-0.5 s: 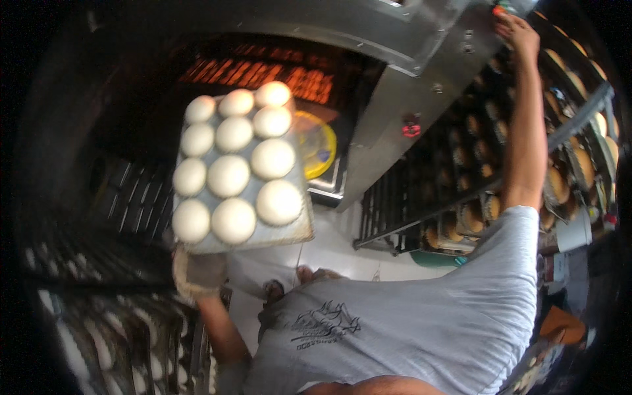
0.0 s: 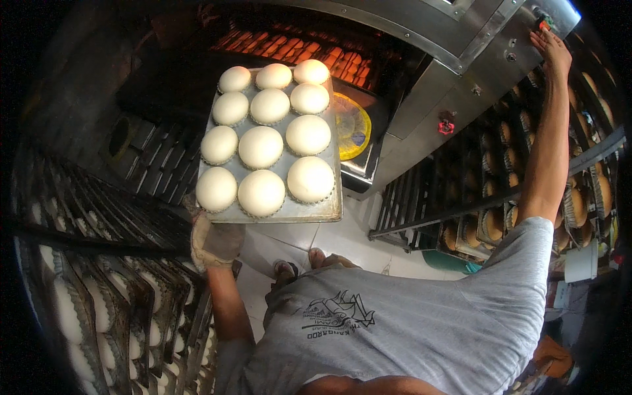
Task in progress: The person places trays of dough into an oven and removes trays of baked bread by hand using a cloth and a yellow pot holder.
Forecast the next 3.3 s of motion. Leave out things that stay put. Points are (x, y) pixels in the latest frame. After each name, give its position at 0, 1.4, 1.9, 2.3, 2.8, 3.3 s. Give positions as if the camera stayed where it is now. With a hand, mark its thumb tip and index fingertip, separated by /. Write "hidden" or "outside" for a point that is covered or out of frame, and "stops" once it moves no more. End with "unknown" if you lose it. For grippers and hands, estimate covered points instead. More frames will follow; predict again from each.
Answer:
metal tray of twelve dough buns: (267, 140) (269, 146) (266, 143) (275, 128) (278, 124) (285, 80)
beige cloth: (215, 242) (237, 258) (238, 263) (221, 236) (218, 219) (228, 141)
left hand: (242, 210)/(234, 203) (254, 230)/(246, 222) (225, 240)/(231, 226) (211, 204)/(230, 191) (216, 186)/(224, 179) (244, 134)/(239, 132)

